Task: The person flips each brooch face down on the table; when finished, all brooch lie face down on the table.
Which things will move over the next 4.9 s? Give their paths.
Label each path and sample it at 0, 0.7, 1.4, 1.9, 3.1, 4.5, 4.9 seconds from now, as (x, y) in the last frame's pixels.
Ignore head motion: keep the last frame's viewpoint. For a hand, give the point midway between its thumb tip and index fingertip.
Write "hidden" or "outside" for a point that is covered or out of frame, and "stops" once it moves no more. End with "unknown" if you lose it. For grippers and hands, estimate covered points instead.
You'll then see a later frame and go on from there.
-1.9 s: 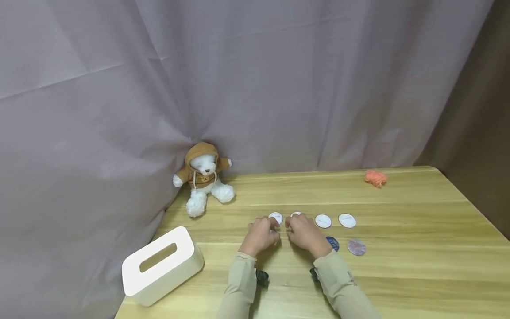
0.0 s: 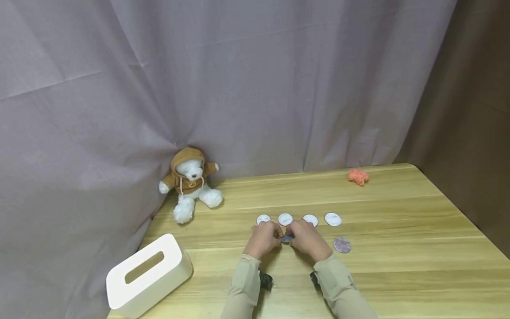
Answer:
left hand: (289, 239) (289, 234) (286, 232) (288, 235) (289, 237) (309, 236) (314, 238)
right hand: (300, 239) (300, 235) (298, 230) (297, 232) (299, 235) (319, 240) (320, 242)

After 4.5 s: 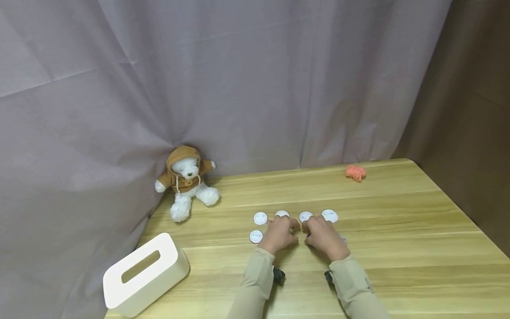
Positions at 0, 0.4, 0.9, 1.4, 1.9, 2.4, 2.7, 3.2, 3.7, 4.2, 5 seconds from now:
left hand: (306, 234) (310, 235) (317, 238) (320, 239) (321, 242) (319, 241) (316, 240) (314, 238) (311, 235) stops
right hand: (315, 238) (316, 239) (321, 240) (329, 244) (331, 242) (331, 241) (326, 242) (326, 238) (321, 235) stops

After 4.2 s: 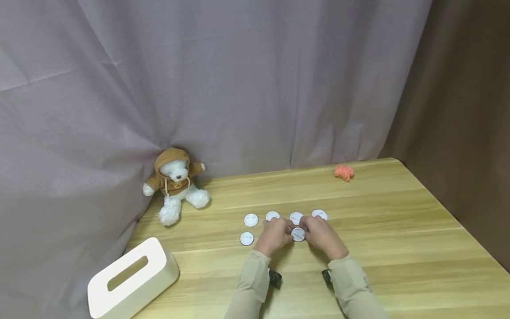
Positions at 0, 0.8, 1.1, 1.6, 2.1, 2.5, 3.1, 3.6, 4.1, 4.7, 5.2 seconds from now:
left hand: (302, 234) (300, 235) (300, 236) (305, 229) (321, 233) (331, 242) (333, 243) (332, 243) (333, 237) (327, 234) (326, 233)
right hand: (312, 232) (313, 232) (311, 232) (315, 228) (330, 229) (341, 241) (341, 245) (343, 245) (342, 241) (335, 234) (338, 235)

